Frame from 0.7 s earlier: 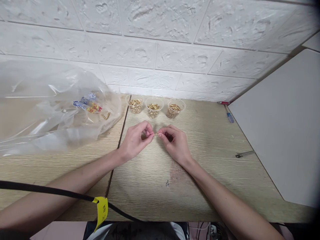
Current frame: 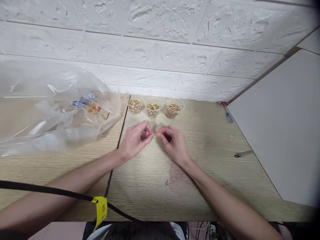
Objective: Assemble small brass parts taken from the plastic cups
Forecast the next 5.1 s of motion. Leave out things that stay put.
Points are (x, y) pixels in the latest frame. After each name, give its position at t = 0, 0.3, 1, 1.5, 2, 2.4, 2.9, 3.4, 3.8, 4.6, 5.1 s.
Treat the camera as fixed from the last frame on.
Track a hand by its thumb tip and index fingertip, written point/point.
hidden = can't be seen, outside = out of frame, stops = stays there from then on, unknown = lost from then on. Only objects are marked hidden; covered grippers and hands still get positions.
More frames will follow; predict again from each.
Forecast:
left hand: (152, 134)/(150, 134) (153, 133)/(151, 134) (155, 132)/(156, 131) (154, 131)/(154, 132) (157, 134)/(154, 137) (156, 135)/(155, 137) (157, 137)/(152, 145) (157, 130)/(154, 136) (158, 132)/(157, 138) (157, 135)/(156, 134) (157, 130)/(153, 130)
right hand: (159, 133)/(156, 136) (158, 133)/(157, 135) (157, 130)/(156, 133) (156, 131)/(156, 133) (157, 132)/(157, 135) (159, 133)/(159, 137) (157, 135)/(162, 145) (159, 131)/(157, 132) stops

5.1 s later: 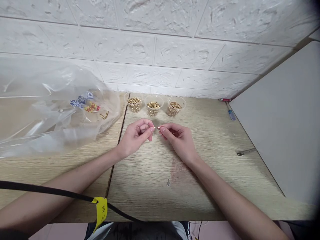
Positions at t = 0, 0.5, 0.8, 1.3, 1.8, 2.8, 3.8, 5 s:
tiny brass pin: (154, 128) hidden hidden hidden hidden hidden hidden (162, 140)
left hand: (157, 129)/(154, 129) (158, 130)/(154, 131) (156, 132)/(154, 133) (156, 132)/(154, 133) (156, 133)/(155, 134) (157, 133)/(156, 133) (158, 136)/(156, 141) (157, 138)/(151, 144)
right hand: (159, 128)/(158, 131) (159, 129)/(156, 133) (158, 130)/(156, 134) (158, 130)/(156, 136) (158, 130)/(157, 139) (159, 130)/(160, 134) (160, 132)/(159, 136) (163, 137)/(162, 142)

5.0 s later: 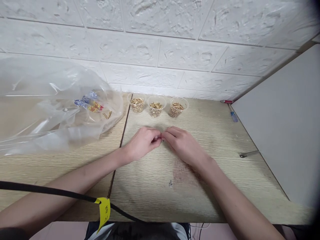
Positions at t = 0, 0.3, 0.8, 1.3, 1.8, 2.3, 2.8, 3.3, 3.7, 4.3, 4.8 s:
tiny brass pin: (163, 141) (163, 141) (163, 141) (164, 137) (165, 133) (165, 129) (165, 128) hidden hidden hidden hidden
left hand: (160, 138)/(154, 144) (159, 136)/(162, 138) (157, 131)/(158, 131) (166, 139)/(164, 140) (160, 136)/(161, 140) (169, 131)/(164, 129) (168, 130)/(163, 128) (167, 130)/(157, 128) (168, 130)/(154, 128) (168, 129)/(164, 128) (163, 131)/(162, 132)
right hand: (166, 137)/(165, 142) (168, 131)/(166, 134) (169, 127)/(168, 129) (169, 127)/(168, 130) (170, 125)/(170, 128) (169, 127)/(168, 131) (168, 127)/(168, 130) (167, 128)/(167, 132) (166, 129)/(165, 132) (165, 127)/(165, 128) (165, 128)/(165, 132)

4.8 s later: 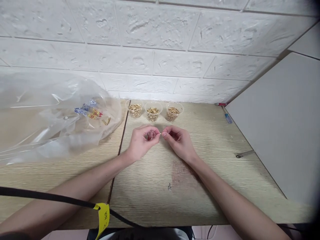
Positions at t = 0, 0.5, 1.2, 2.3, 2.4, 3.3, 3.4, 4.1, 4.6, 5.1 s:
left hand: (160, 135)/(159, 136) (157, 131)/(159, 130) (152, 135)/(153, 137) (159, 129)/(157, 129) (159, 129)/(157, 130) (157, 132)/(158, 133) (156, 132)/(158, 134) (157, 133)/(159, 134) (160, 133)/(159, 131) (159, 136)/(158, 139)

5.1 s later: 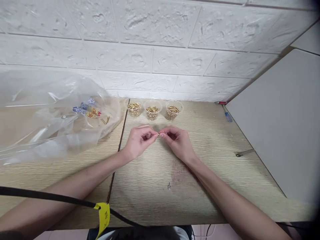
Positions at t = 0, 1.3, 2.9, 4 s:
small brass sleeve: (158, 134) (158, 133) hidden (152, 131)
right hand: (160, 134)/(159, 135) (160, 133)/(159, 137) (175, 108)/(172, 109) (150, 129)/(155, 128)

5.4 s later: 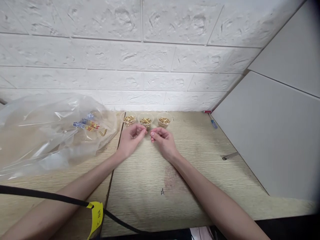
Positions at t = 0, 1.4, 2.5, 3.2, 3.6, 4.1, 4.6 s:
left hand: (147, 129)/(146, 129) (149, 137)/(148, 136) stops

